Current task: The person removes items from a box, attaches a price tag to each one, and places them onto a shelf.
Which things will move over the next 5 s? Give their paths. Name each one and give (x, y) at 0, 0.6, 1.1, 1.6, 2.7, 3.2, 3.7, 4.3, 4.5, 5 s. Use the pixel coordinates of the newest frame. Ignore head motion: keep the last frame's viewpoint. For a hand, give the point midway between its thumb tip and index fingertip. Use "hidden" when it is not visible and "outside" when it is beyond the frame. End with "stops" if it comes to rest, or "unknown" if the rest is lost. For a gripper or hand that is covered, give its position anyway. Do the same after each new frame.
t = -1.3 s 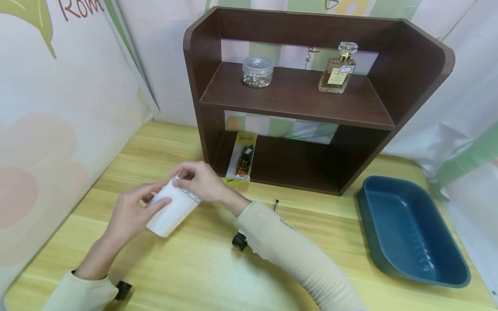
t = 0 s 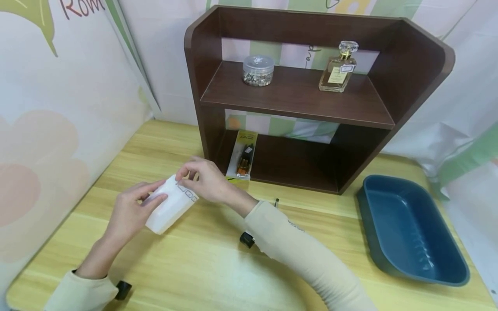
white sheet of price labels: (170, 205) (159, 202) (151, 199) (154, 204) stops
small white price tag: (178, 181) (211, 192) (245, 201) (264, 205) (278, 206) stops
left hand: (175, 190) (160, 185) (149, 181) (144, 185) (234, 210) (278, 229) (285, 230) stops
right hand: (189, 182) (223, 191) (258, 201) (277, 204) (291, 204) (289, 203) (288, 204) (295, 195) (307, 186) (376, 152)

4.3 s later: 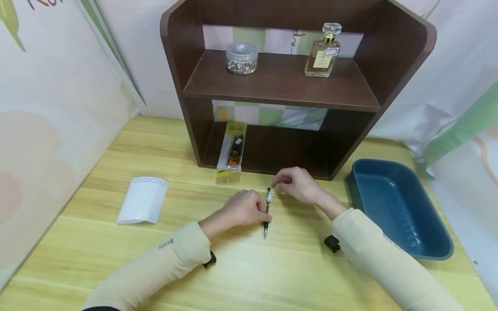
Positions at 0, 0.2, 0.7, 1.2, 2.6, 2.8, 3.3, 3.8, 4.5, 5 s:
small white price tag: (269, 197) (269, 197) (269, 197) (270, 197) (281, 181) (283, 176) (285, 159) (294, 144) (295, 141) hidden
black pen: (267, 213) (267, 213) (267, 213) (267, 213) (273, 198) (275, 195) (280, 178) (291, 164) (294, 157) hidden
left hand: (277, 219) (276, 216) (276, 217) (275, 214) (286, 196) (289, 191) (294, 173) (304, 157) (307, 154) unknown
right hand: (286, 184) (297, 175) (363, 137) (459, 32) (435, 21) (436, 20) stops

